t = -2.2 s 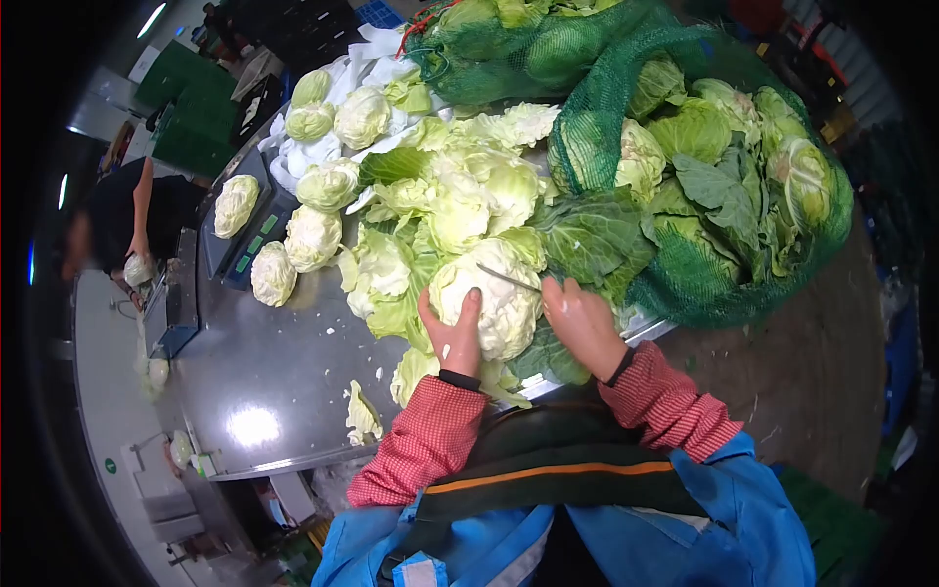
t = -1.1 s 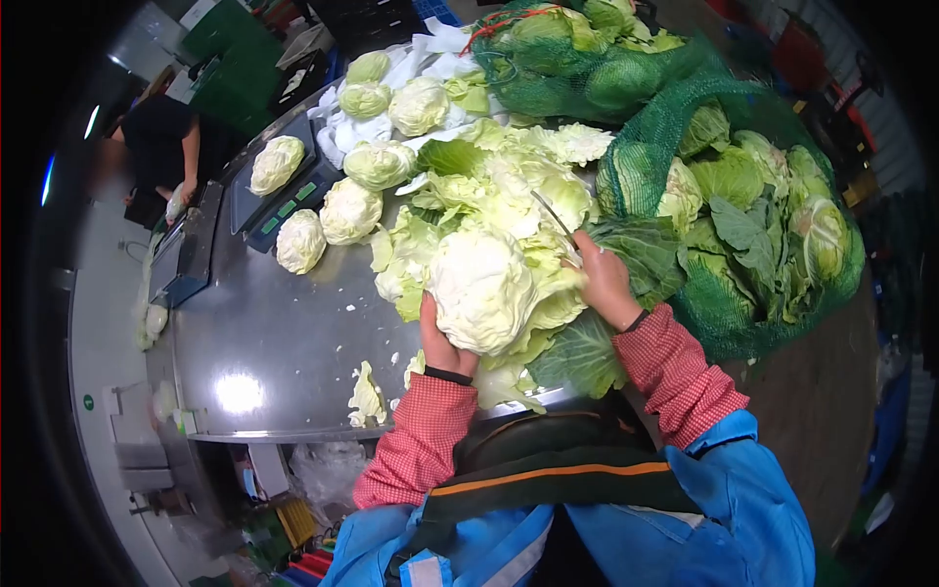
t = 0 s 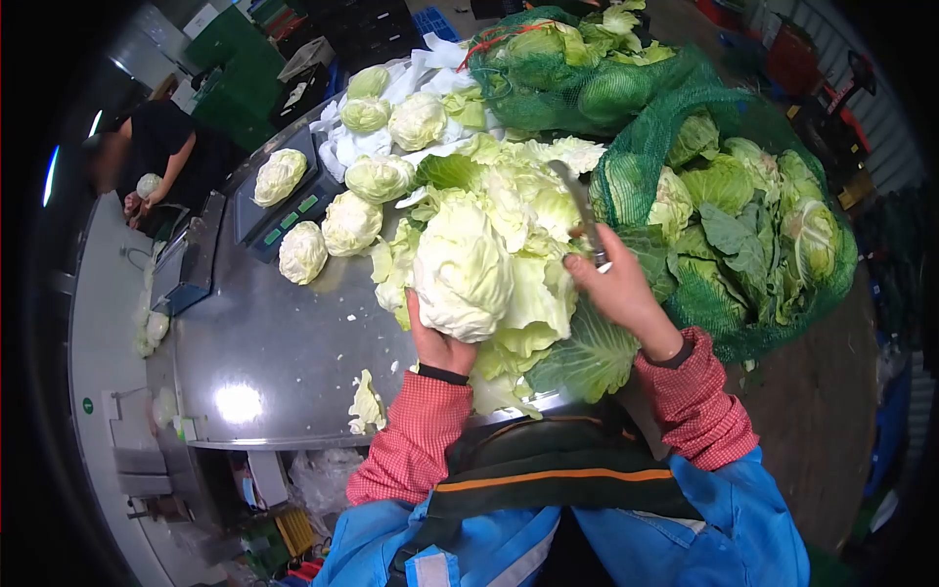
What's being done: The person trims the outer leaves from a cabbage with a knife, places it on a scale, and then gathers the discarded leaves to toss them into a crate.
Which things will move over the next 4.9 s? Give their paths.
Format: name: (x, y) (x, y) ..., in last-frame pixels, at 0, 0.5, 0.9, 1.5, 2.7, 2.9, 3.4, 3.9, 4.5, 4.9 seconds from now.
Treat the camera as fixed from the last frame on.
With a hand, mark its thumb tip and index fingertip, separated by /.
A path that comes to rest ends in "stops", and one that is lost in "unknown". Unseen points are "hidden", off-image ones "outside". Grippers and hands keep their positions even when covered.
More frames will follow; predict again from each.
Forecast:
pale trimmed cabbage: (462, 273) (452, 287) (414, 311) (396, 335) (334, 323) (312, 309) (299, 296) stops
curved metal knife: (584, 213) (547, 207) (455, 254) (423, 264) (542, 256) hidden hidden hidden hidden hidden
bunch of loose cabbage leaves: (521, 249) (521, 249) (521, 249) (521, 249) (521, 249) (521, 249) (497, 257) (500, 279) (492, 274) (469, 211)
left hand: (407, 286)/(442, 257) (407, 296)/(447, 272) (359, 306)/(394, 276) (350, 335)/(376, 306) (297, 338)/(323, 312) (295, 327)/(322, 319) (483, 179)/(461, 152) (460, 262)/(440, 232) (453, 293)/(461, 282) (407, 236)/(430, 222)
right hand: (564, 262)/(571, 242) (526, 253)/(526, 240) (451, 314)/(463, 269) (420, 332)/(431, 313) (545, 298)/(567, 262) (595, 350)/(626, 315) (586, 340)/(630, 321) (559, 320)/(586, 300) (507, 310)/(513, 284) (511, 261)/(505, 216)

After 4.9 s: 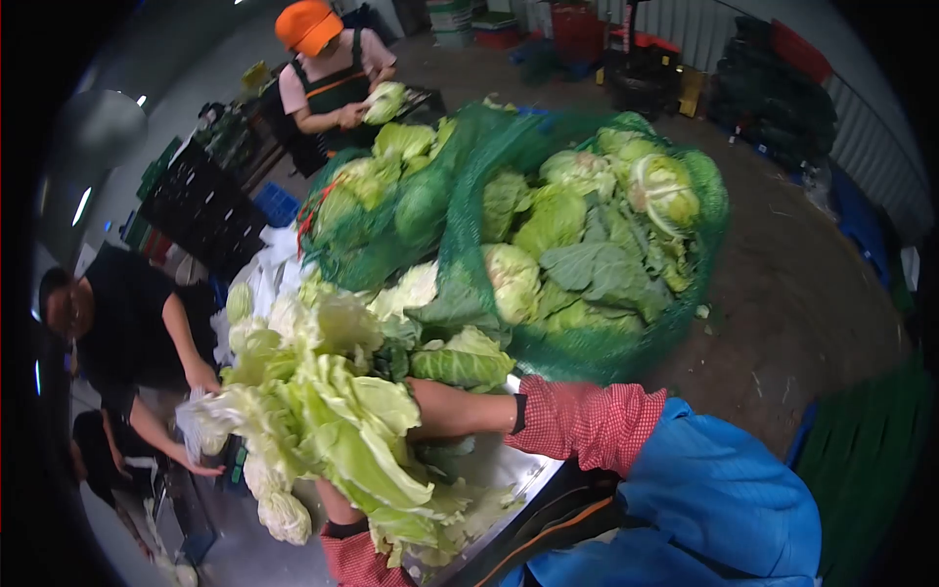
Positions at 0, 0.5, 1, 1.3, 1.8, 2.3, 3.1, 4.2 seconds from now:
bunch of loose cabbage leaves: (345, 411) (561, 101) (706, 80) (716, 88) (651, 159) (611, 185) (611, 185) hidden
left hand: (316, 452)/(329, 428) (500, 151)/(495, 153) (687, 57)/(676, 65) (708, 62)/(696, 68) (650, 100)/(628, 89) (624, 101)/(607, 97) (609, 153)/(592, 158) (660, 200)/(671, 208)
right hand: (391, 438)/(368, 405) (647, 111)/(613, 95) (750, 76)/(735, 69) (741, 87)/(734, 84) (656, 159)/(655, 166) (613, 203)/(613, 197) (654, 140)/(657, 141) (634, 141)/(630, 143)

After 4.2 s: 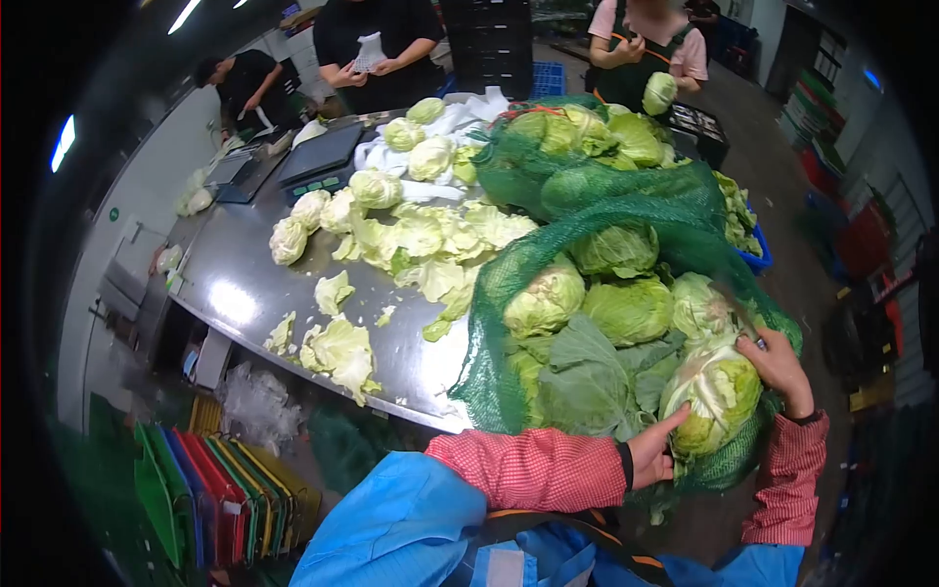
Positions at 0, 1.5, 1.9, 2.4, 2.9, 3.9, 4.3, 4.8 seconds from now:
curved metal knife: hidden (394, 291) (401, 286) (411, 281) (420, 275) (414, 272) (412, 270) (396, 266)
green leafy cabbage: (712, 399) (369, 289) (375, 275) (379, 285) (363, 301) (377, 302) (375, 308) (374, 309)
cabbage stem end with leaves: hidden hidden hidden hidden (400, 281) (491, 212) (496, 228) (496, 228)
left hand: (688, 405)/(696, 424) (368, 281)/(345, 257) (380, 258)/(361, 240) (381, 253)/(380, 245) (342, 276)/(352, 260) (362, 325)/(360, 275) (355, 302)/(354, 304) (366, 325)/(350, 304)
right hand: (739, 342)/(743, 341) (403, 318)/(405, 309) (416, 306)/(418, 298) (417, 318)/(418, 309) (420, 294)/(427, 298) (462, 235)/(486, 227) (400, 298)/(422, 292) (401, 294)/(413, 282)

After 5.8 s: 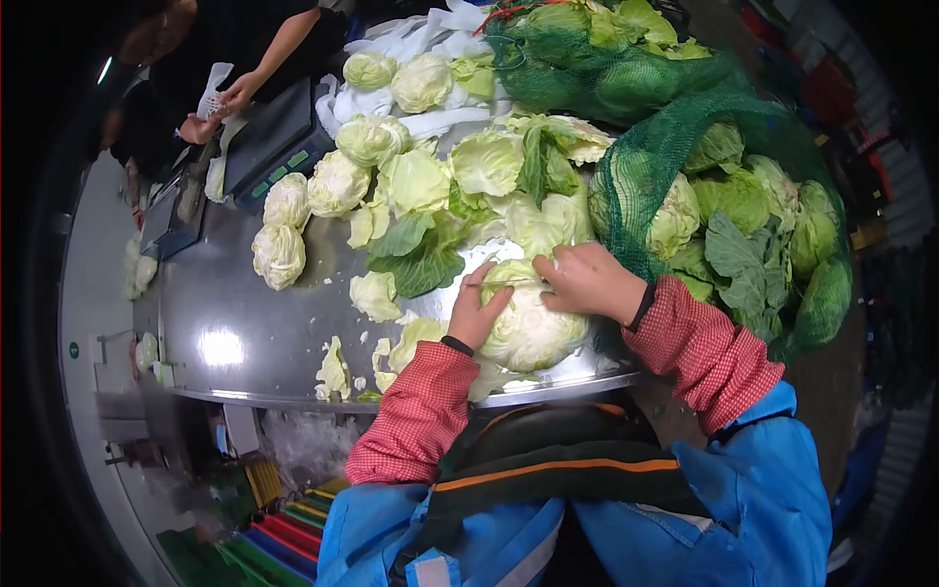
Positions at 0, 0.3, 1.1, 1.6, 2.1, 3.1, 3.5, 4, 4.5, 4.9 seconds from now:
curved metal knife: hidden hidden (531, 266) (576, 235) (515, 248) (535, 246) (590, 291) (515, 256) (530, 226) (523, 238)
green leafy cabbage: (528, 317) (530, 317) (530, 332) (536, 337) (486, 301) (544, 342) (561, 339) (455, 297) stops
left hand: (509, 292)/(492, 264) (513, 297)/(493, 269) (517, 319)/(498, 288) (515, 325)/(499, 295) (442, 310)/(419, 308) (536, 345)/(492, 306) (546, 346)/(509, 290) (446, 299)/(399, 284) (442, 299)/(385, 278) (441, 294)/(383, 272)
right hand: (550, 294)/(552, 268) (541, 281)/(543, 267) (553, 308)/(563, 268) (591, 265)/(593, 254) (536, 273)/(538, 270) (551, 281)/(560, 274) (600, 314)/(617, 312) (535, 285)/(538, 282) (544, 260)/(550, 264) (533, 268)/(542, 265)

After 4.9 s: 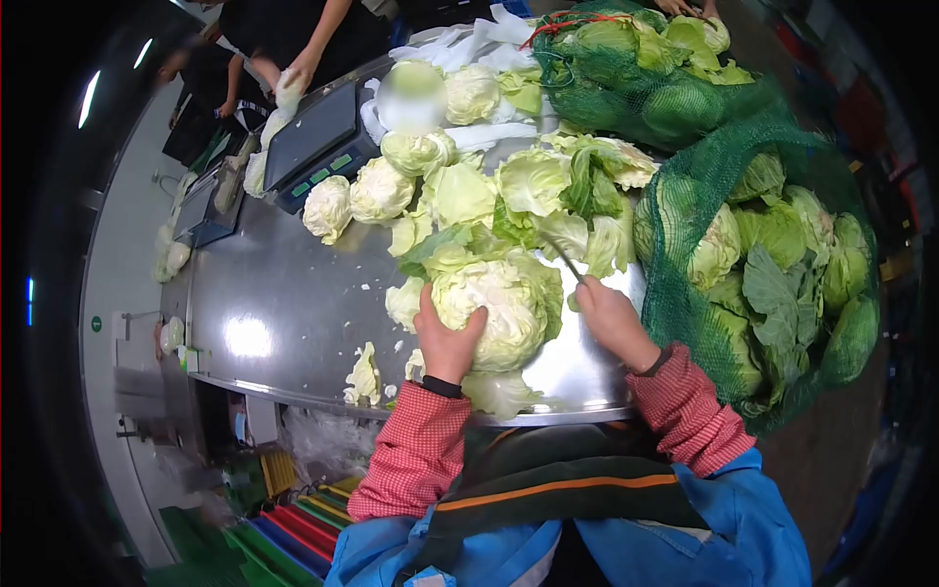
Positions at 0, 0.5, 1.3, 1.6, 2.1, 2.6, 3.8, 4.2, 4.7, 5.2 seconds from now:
curved metal knife: (566, 261) (559, 273) (544, 296) (550, 283) (558, 266) (549, 314) hidden (543, 237) (543, 277) (550, 292)
green leafy cabbage: (491, 313) (483, 318) (484, 317) (485, 314) (471, 315) (509, 327) (493, 325) (513, 325) (520, 319) (517, 315)
left hand: (482, 312)/(425, 285) (463, 332)/(423, 304) (485, 331)/(419, 328) (499, 336)/(429, 325) (431, 330)/(441, 312) (492, 320)/(463, 285) (466, 340)/(451, 317) (477, 329)/(450, 281) (521, 332)/(466, 305) (514, 314)/(467, 295)
right hand: (575, 292)/(583, 290) (538, 266)/(544, 260) (553, 333)/(568, 320) (530, 305)/(550, 280) (563, 314)/(576, 295) (587, 333)/(595, 328) (569, 263)/(591, 249) (552, 272)/(539, 263) (568, 303)/(573, 304) (590, 312)/(594, 310)

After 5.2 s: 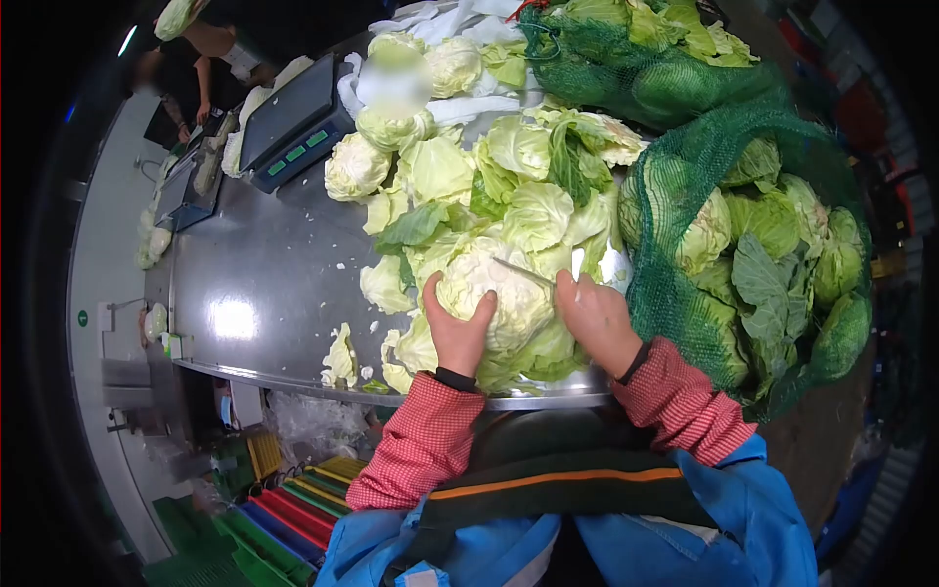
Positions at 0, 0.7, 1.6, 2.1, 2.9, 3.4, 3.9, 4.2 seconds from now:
curved metal knife: (528, 273) (534, 269) (538, 205) (529, 269) (587, 210) (585, 216) (580, 205) (610, 210)
green leafy cabbage: (493, 296) (497, 302) (511, 322) (500, 322) (501, 278) (525, 306) (518, 264) (488, 266)
left hand: (489, 296)/(441, 275) (489, 299)/(440, 278) (512, 356)/(463, 320) (495, 314)/(474, 266) (412, 290)/(451, 258) (453, 305)/(483, 276) (456, 285)/(469, 253) (441, 285)/(469, 247)
right hand: (569, 295)/(574, 293) (570, 300)/(574, 300) (551, 229)/(558, 218) (525, 311)/(554, 271) (590, 250)/(580, 233) (589, 278)/(567, 255) (565, 283)/(572, 231) (600, 263)/(609, 232)

